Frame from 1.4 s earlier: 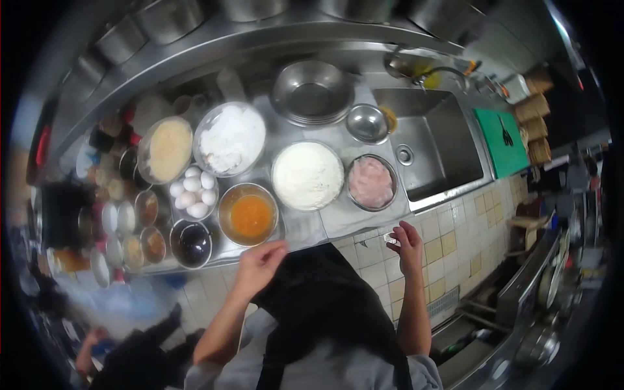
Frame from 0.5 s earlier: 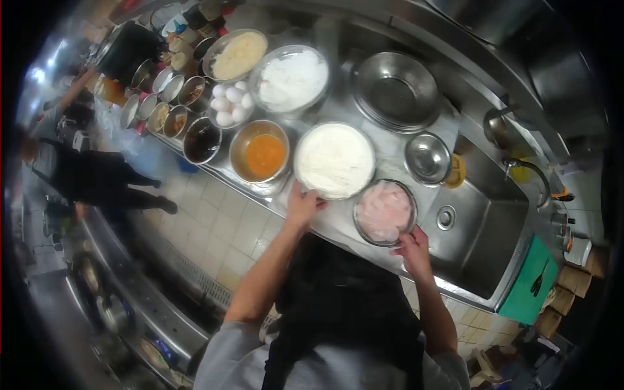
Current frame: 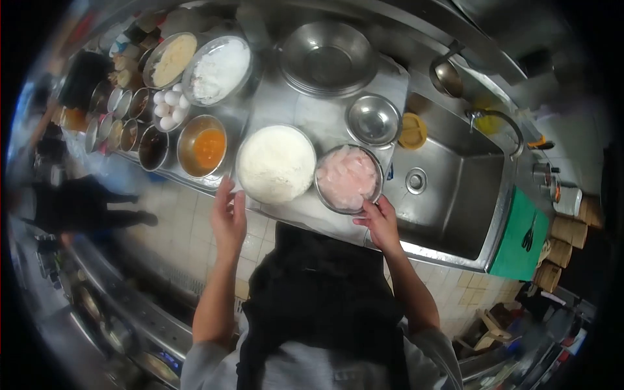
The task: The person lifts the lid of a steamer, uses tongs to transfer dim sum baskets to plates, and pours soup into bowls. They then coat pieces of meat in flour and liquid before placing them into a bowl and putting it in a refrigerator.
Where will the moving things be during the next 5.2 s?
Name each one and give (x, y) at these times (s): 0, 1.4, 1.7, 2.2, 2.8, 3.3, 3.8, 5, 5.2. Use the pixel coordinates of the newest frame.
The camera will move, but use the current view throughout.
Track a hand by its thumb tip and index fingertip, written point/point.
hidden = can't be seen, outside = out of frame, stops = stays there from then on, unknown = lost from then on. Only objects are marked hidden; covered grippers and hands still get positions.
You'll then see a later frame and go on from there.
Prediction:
handful of raw meat slices: hidden (392, 209) (390, 220) (387, 222) (387, 213) (389, 219) (391, 224) (386, 232) (383, 232)
left hand: (245, 191)/(232, 176) (337, 186)/(345, 179) (353, 191)/(360, 182) (349, 183)/(348, 177) (341, 179)/(343, 171) (349, 172)/(349, 166) (352, 182)/(353, 175) (373, 172)/(373, 168) (365, 160)/(365, 156)
right hand: (366, 198)/(363, 191) (405, 196)/(391, 187) (404, 208)/(392, 199) (399, 210)/(388, 199) (399, 202)/(388, 194) (398, 214)/(399, 200) (402, 220)/(403, 205) (404, 222)/(399, 210) (403, 220)/(396, 209)

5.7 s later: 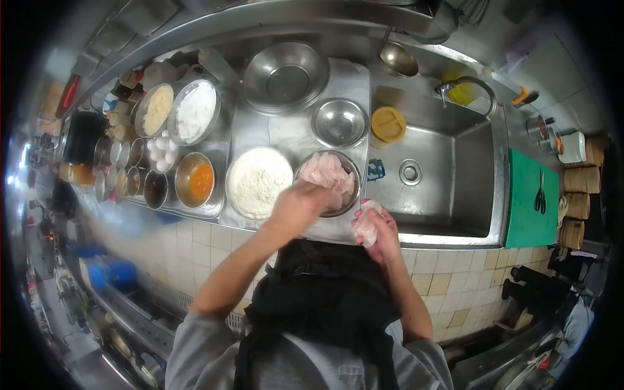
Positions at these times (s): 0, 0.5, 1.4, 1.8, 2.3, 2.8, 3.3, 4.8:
small steel bowl of raw meat: (329, 182) (329, 182) (329, 182) (329, 182) (329, 182) (329, 182) (329, 182) (547, 227)
handful of raw meat slices: (367, 224) (372, 224) (367, 223) (372, 225) (376, 225) (274, 180) (255, 179) hidden
left hand: (330, 210)/(335, 198) (315, 180)/(318, 172) (327, 168)/(328, 158) (335, 172)/(334, 163) (314, 167)/(319, 164) (255, 188)/(259, 179) (304, 219)/(312, 218) (540, 235)/(539, 235)
right hand: (372, 209)/(362, 200) (379, 208)/(370, 198) (373, 207)/(366, 197) (380, 210)/(373, 199) (381, 211)/(375, 200) (260, 185)/(270, 169) (408, 230)/(405, 220) (541, 329)/(545, 326)

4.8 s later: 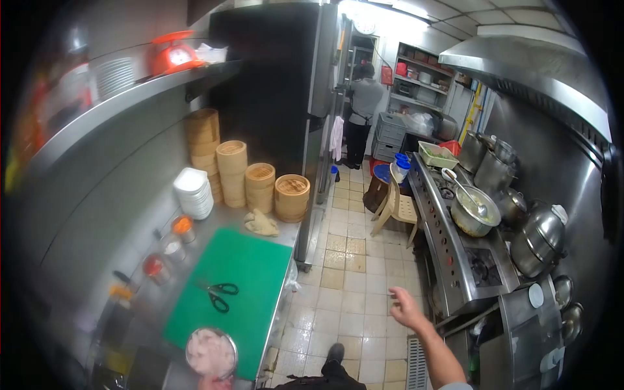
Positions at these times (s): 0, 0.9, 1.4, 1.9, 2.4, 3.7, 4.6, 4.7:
small steel bowl of raw meat: (212, 355) (279, 256) (311, 226) (343, 209) (316, 202) hidden hidden hidden
lower refrigerator door: (314, 195) (314, 195) (319, 137) (351, 128) (354, 136) (359, 130) hidden hidden
left hand: (216, 374)/(219, 370) (286, 272)/(282, 272) (317, 237)/(314, 239) (350, 217)/(348, 219) (321, 209)/(319, 210) (339, 224)/(328, 234) (420, 333)/(415, 348) (425, 340)/(416, 354)
right hand: (392, 299)/(391, 288) (321, 127)/(319, 120) (322, 120)/(321, 121) (362, 123)/(360, 125) (388, 129)/(384, 132) (385, 127)/(382, 127) (380, 230)/(382, 233) (390, 266)/(388, 268)

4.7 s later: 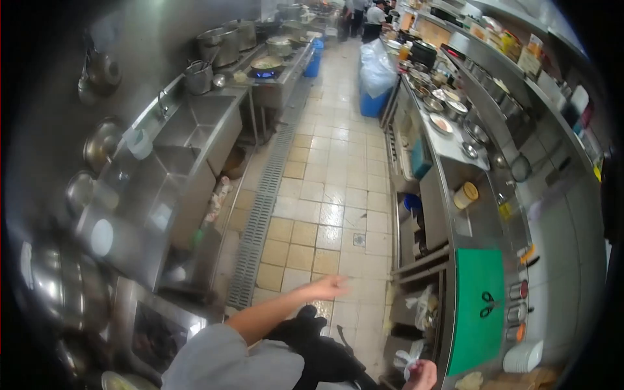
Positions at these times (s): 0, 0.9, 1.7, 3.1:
left hand: (347, 289)/(342, 277) (292, 192)/(285, 201) (280, 123)/(278, 124) (302, 65)/(303, 70)
right hand: (425, 365)/(422, 364) (401, 154)/(399, 157) (360, 98)/(361, 101) (362, 72)/(362, 75)

